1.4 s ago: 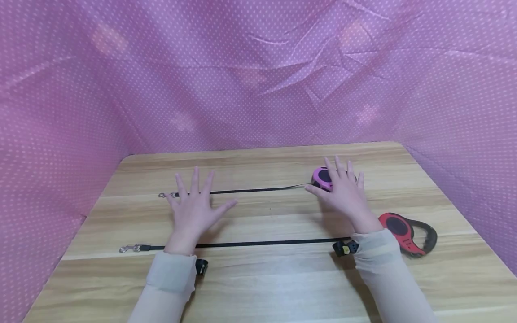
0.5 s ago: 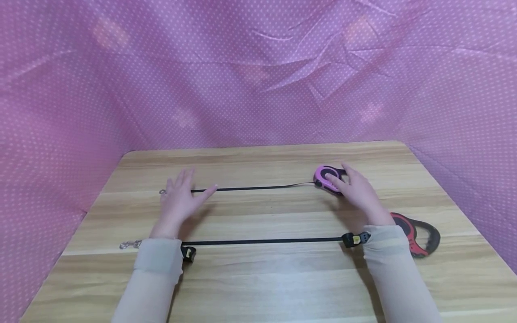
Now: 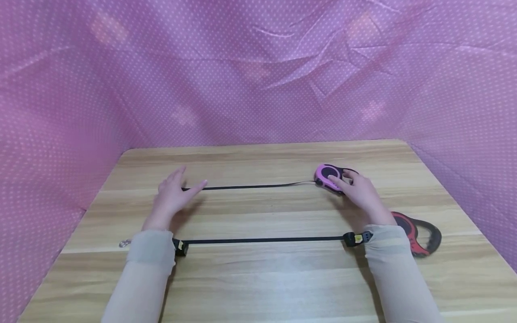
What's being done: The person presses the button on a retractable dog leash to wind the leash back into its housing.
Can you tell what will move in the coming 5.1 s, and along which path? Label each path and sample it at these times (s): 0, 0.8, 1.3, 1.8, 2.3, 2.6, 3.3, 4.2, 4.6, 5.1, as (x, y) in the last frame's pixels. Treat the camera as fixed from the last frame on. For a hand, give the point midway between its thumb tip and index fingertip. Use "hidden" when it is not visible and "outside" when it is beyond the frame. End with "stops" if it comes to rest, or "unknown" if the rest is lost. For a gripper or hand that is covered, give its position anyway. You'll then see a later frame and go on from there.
left hand: (191, 172) (180, 182) (174, 193) (175, 194) (173, 192) (171, 192) (170, 186) (171, 180) (165, 177) (166, 175)
right hand: (333, 172) (332, 181) (332, 186) (332, 195) (332, 195) (333, 195) (330, 190) (333, 186) stops

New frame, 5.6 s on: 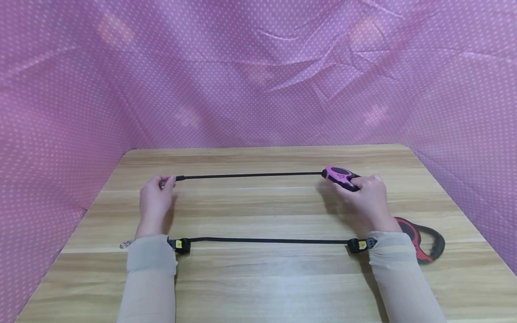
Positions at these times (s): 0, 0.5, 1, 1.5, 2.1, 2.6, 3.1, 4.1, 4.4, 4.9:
pink retractable dog leash: (341, 178) (341, 177) (340, 177) (338, 176) (335, 177) (333, 177) (331, 177) (328, 178) stops
left hand: (169, 176) (171, 175) (175, 179) (175, 178) (179, 178) (181, 178) (183, 177) (190, 177) stops
right hand: (338, 191) (339, 190) (338, 190) (335, 189) (333, 191) (332, 192) (330, 193) (329, 196) stops

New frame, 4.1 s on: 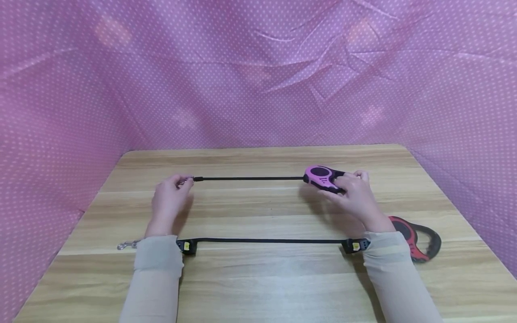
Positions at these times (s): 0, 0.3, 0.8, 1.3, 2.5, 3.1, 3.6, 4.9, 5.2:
pink retractable dog leash: (325, 178) (325, 178) (323, 179) (320, 179) (317, 179) (316, 180) stops
left hand: (188, 177) (189, 177) (190, 178) (192, 178) (199, 178) (203, 179) (205, 179) (210, 181) (212, 181)
right hand: (325, 195) (326, 195) (324, 197) (318, 198) (316, 199) (318, 200) (316, 199) stops

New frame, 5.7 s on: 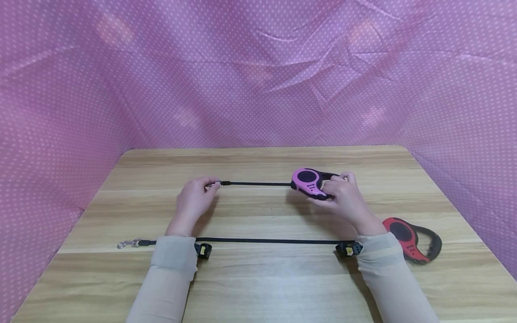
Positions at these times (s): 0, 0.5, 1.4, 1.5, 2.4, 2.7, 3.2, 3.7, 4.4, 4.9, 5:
pink retractable dog leash: (312, 182) (312, 182) (311, 183) (311, 183) (308, 183) (307, 184) (304, 186) (301, 187) (299, 189) stops
left hand: (216, 181) (218, 181) (222, 183) (222, 182) (225, 183) (227, 183) (228, 184) (231, 186) (236, 190) (239, 193) (240, 193)
right hand: (314, 201) (314, 202) (313, 202) (313, 202) (311, 202) (310, 203) (307, 205) (304, 205) (301, 208) stops

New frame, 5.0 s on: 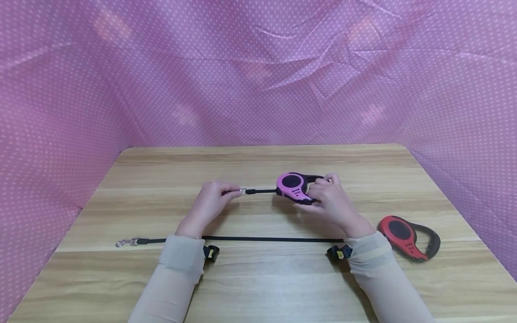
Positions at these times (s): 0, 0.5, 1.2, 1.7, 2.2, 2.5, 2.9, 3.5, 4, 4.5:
pink retractable dog leash: (297, 188) (297, 188) (295, 188) (293, 189) (292, 189) (291, 190) (290, 190) (288, 192) stops
left hand: (239, 191) (240, 192) (243, 194) (245, 196) (246, 196) (247, 197) (248, 198) (246, 201) (246, 203) (247, 207)

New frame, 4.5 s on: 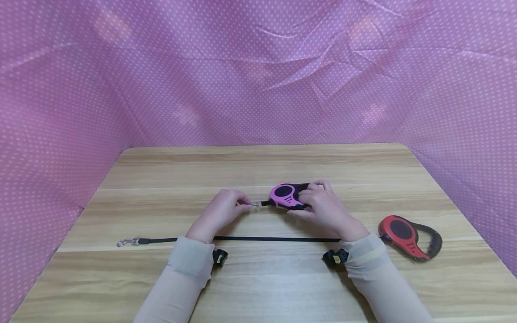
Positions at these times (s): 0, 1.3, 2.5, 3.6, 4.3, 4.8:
left hand: (248, 207) (246, 211) (243, 203) (203, 208) (169, 215) (145, 225)
right hand: (292, 213) (291, 217) (298, 200) (338, 206) (361, 223) (381, 237)

